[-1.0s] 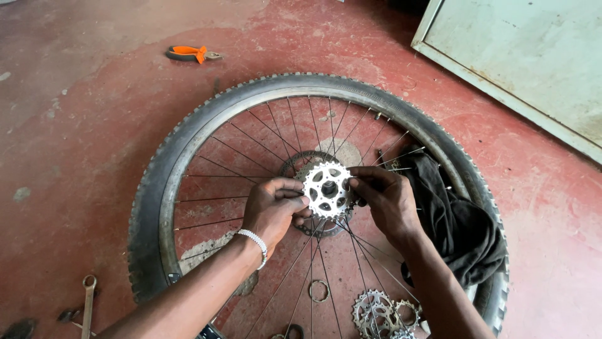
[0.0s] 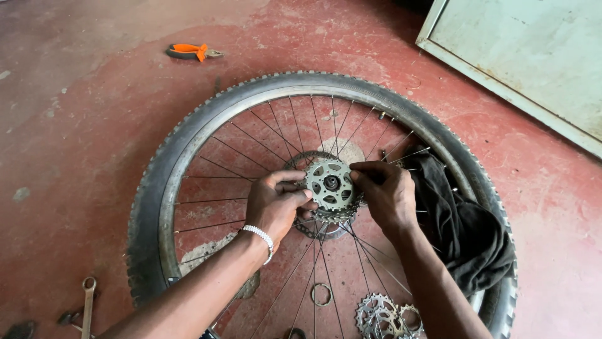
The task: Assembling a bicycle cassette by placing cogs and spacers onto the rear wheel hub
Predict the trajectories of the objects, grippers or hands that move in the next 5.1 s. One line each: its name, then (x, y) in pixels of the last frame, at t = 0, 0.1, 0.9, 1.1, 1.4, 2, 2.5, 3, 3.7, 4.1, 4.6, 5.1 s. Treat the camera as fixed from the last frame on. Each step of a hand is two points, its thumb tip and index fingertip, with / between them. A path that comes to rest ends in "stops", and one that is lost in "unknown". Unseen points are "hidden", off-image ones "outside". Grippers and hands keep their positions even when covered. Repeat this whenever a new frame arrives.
thin metal spacer ring: (322, 295) (322, 295) (322, 295) (322, 295) (322, 295) (322, 295) (320, 298) (319, 301) (332, 251) (337, 241) (336, 237) (338, 204)
left hand: (311, 193)/(305, 179) (312, 193)/(306, 178) (309, 195)/(307, 170) (306, 197)/(306, 173) (306, 202)/(311, 180) (317, 259)/(316, 256) (315, 298)/(315, 297) (301, 299)/(310, 299) (323, 256)/(325, 249) (326, 240)/(329, 229) (324, 238)/(328, 230) (328, 214)/(327, 204)
right hand: (351, 175)/(352, 167) (351, 174)/(352, 167) (350, 173)/(352, 164) (348, 177)/(352, 171) (341, 181)/(349, 174) (353, 227)/(353, 226) (317, 327)/(316, 311) (324, 332)/(322, 306) (343, 257)/(337, 248) (345, 250)/(346, 237) (341, 247)/(348, 237) (345, 206)/(350, 201)

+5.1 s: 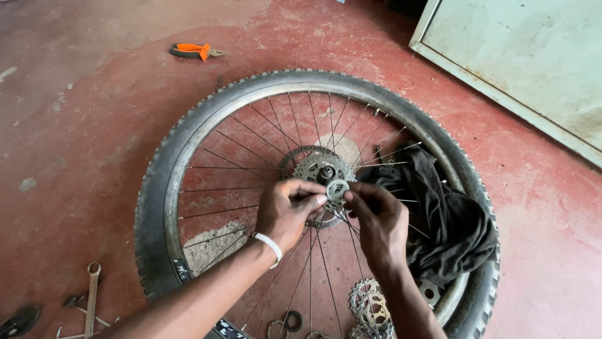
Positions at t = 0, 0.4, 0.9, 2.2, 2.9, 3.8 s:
thin metal spacer ring: (337, 190) (329, 170) (329, 171) (326, 169) (326, 174) (328, 178)
left hand: (327, 200)/(326, 191) (319, 174)/(318, 166) (320, 176)/(321, 165) (326, 179)/(323, 161) (319, 185)/(321, 165) outside
right hand: (344, 192)/(348, 187) (334, 166)/(340, 163) (333, 170)/(335, 165) (333, 163)/(334, 158) (332, 182)/(335, 172) outside

